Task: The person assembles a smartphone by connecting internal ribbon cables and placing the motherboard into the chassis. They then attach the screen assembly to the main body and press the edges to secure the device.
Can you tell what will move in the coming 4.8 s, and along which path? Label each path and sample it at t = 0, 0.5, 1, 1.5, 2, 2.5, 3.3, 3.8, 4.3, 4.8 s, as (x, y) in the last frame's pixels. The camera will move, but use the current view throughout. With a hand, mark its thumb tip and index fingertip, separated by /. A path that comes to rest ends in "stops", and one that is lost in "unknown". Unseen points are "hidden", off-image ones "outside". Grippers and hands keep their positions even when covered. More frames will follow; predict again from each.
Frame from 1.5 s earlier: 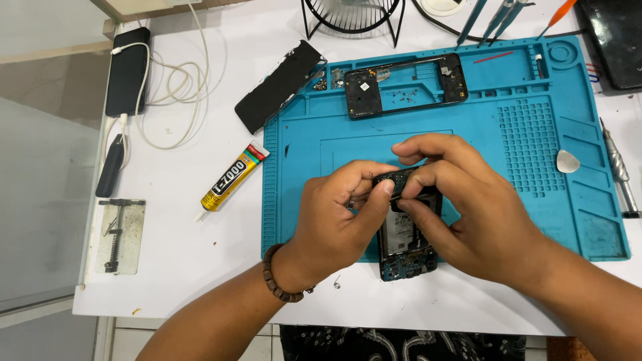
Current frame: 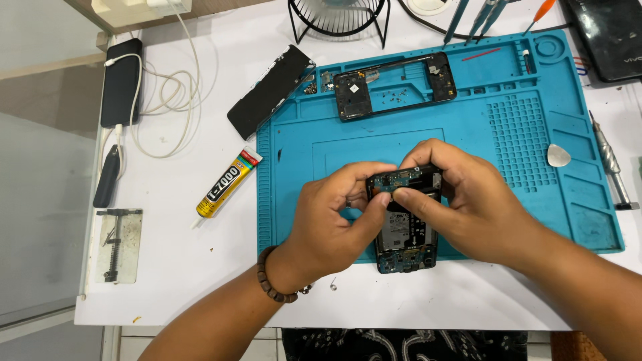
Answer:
opened smartphone body with exposed battery and circuit boards: (405, 221) (402, 221) (400, 219) (402, 223) (403, 223) (405, 221) (397, 225) (403, 223) (399, 207) (386, 206)
left hand: (387, 195)/(395, 172) (383, 194)/(390, 178) (382, 192)/(389, 173) (391, 196)/(389, 176) (385, 194)/(389, 176) (380, 188)/(390, 173) (387, 195)/(384, 182) (381, 188)/(391, 173) (387, 191)/(390, 163) (390, 197)/(404, 165)
right hand: (399, 191)/(404, 183) (396, 192)/(401, 184) (401, 191)/(396, 180) (403, 186)/(399, 179) (403, 184)/(399, 180) (405, 180)/(398, 176) (398, 187)/(394, 183) (404, 180)/(398, 178) (414, 162)/(412, 158) (412, 167)/(403, 167)

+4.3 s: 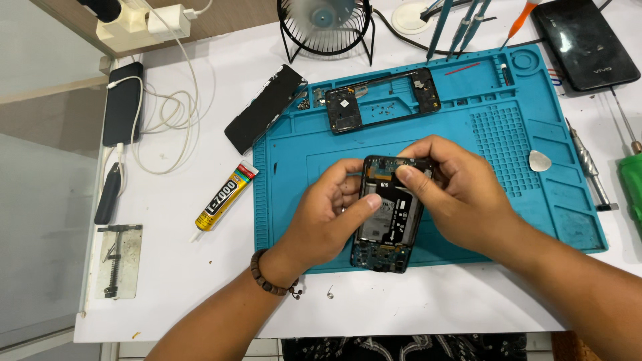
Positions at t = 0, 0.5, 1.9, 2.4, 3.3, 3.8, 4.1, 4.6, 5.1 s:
opened smartphone body with exposed battery and circuit boards: (389, 214) (375, 213) (383, 186) (385, 184) (387, 184) (373, 187) (376, 185) stops
black plastic phone midframe: (382, 101) (382, 101) (382, 101) (382, 101) (385, 101) (373, 103) (374, 101) (385, 105) (378, 114)
left hand: (376, 198)/(379, 172) (379, 204)/(392, 173) (360, 179)/(360, 154) (351, 211)/(360, 160) (366, 210)/(364, 165) (358, 214)/(356, 169) (360, 213)/(359, 166) (366, 208)/(362, 164) (322, 157)/(295, 121)
right hand: (401, 170)/(399, 167) (400, 176)/(392, 176) (416, 220)/(421, 167) (410, 212)/(413, 160) (436, 130)/(440, 111) (450, 119)/(440, 116) (453, 119)/(441, 116) (463, 105)/(455, 109) (478, 108)/(471, 119)

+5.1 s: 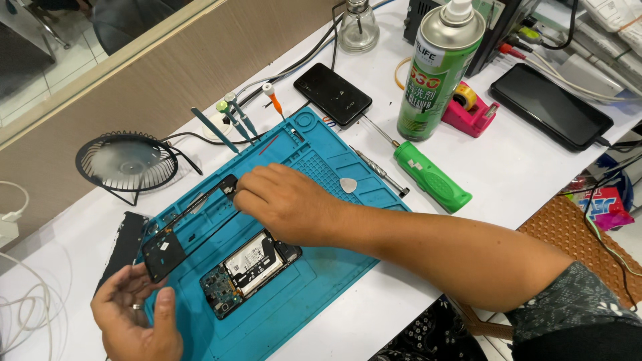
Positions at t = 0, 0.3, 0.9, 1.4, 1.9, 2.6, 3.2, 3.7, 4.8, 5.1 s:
black plastic phone midframe: (194, 227) (191, 239) (187, 245) (182, 251) (178, 247) (207, 247) (231, 260) (224, 254) (217, 214) (213, 213)
left hand: (163, 287)/(124, 270) (166, 287)/(123, 268) (153, 294)/(108, 269) (143, 302)/(107, 279) (141, 305)/(109, 281) (172, 297)/(123, 265) (210, 310)/(174, 267) (201, 304)/(160, 262) (183, 289)/(166, 263) (184, 289)/(167, 263)
right hand: (249, 193)/(246, 204) (244, 201)/(245, 214) (238, 232)/(226, 217) (233, 240)/(225, 229) (223, 225)/(222, 223) (237, 208)/(233, 204) (271, 277)/(240, 224) (273, 262)/(232, 214) (255, 202)/(243, 197) (249, 213)/(241, 201)

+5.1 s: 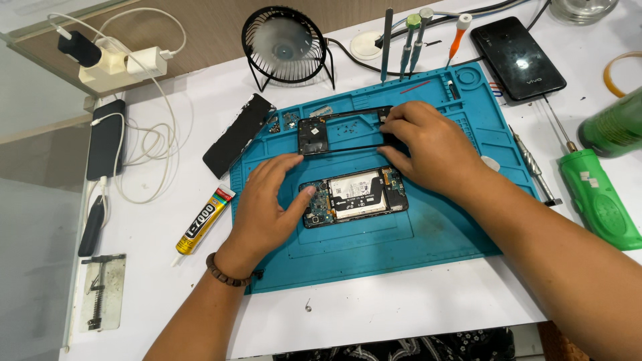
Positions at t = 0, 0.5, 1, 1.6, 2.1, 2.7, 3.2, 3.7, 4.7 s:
left hand: (311, 188)/(302, 157) (316, 209)/(310, 173) (330, 224)/(331, 207) (308, 258)/(350, 189) (323, 268)/(351, 192) (324, 225)/(317, 169) (315, 202)/(315, 193) (315, 206)/(315, 195) (303, 190)/(307, 179)
right hand: (389, 147)/(387, 132) (389, 151)/(382, 131) (357, 194)/(349, 166) (349, 216)/(331, 178) (373, 191)/(346, 185) (387, 213)/(369, 160) (392, 189)/(371, 176) (392, 182)/(377, 186) (395, 186)/(362, 160)

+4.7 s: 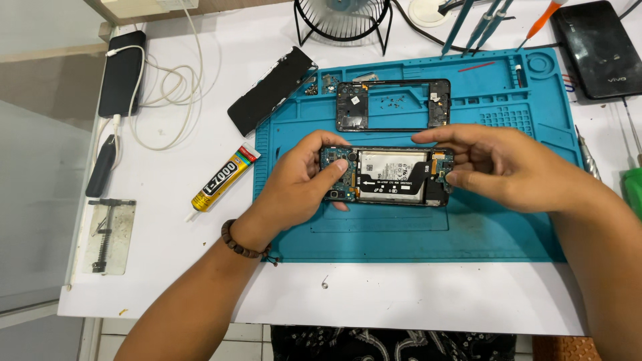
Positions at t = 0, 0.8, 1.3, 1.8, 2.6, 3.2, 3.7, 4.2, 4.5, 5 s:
flat black phone panel with worn edges: (272, 91) (272, 91) (272, 91) (272, 91) (272, 91) (270, 91) (272, 92) (295, 91) (296, 95) (293, 99)
left hand: (347, 163)/(351, 151) (349, 168)/(357, 143) (352, 174)/(359, 151) (351, 175)/(357, 155) (366, 216)/(358, 158) (273, 124)/(251, 88) (270, 123)/(249, 87) (293, 133)/(266, 86) (296, 134)/(270, 89) (297, 135)/(268, 93)
right hand: (449, 173)/(413, 140) (444, 178)/(413, 138) (448, 178)/(414, 144) (411, 211)/(393, 149) (418, 219)/(401, 156) (414, 217)/(396, 159) (415, 210)/(399, 156) (435, 135)/(433, 116) (437, 128)/(441, 123) (428, 131)/(427, 122)

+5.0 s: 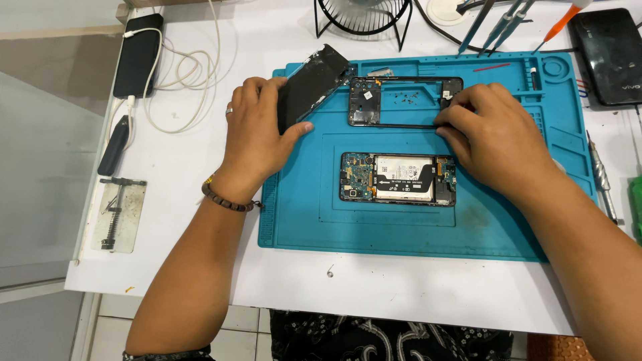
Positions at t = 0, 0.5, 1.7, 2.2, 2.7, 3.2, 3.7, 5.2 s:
black plastic phone midframe: (405, 102) (407, 102) (411, 102) (409, 99) (449, 62) (451, 56) (418, 91) (406, 92)
flat black phone panel with worn edges: (307, 90) (310, 88) (310, 88) (312, 88) (318, 85) (308, 82) (305, 80) (264, 86)
left hand: (310, 125)/(284, 82) (307, 126)/(286, 83) (316, 122)/(289, 86) (332, 132)/(295, 86) (315, 128)/(297, 87) (307, 123)/(285, 81) (306, 120)/(284, 82) (301, 124)/(300, 119)
right hand: (441, 127)/(440, 119) (445, 129)/(444, 116) (446, 134)/(444, 119) (453, 119)/(459, 115) (509, 87)/(502, 91) (515, 92)/(513, 86) (463, 109)/(465, 108) (452, 124)/(454, 106)

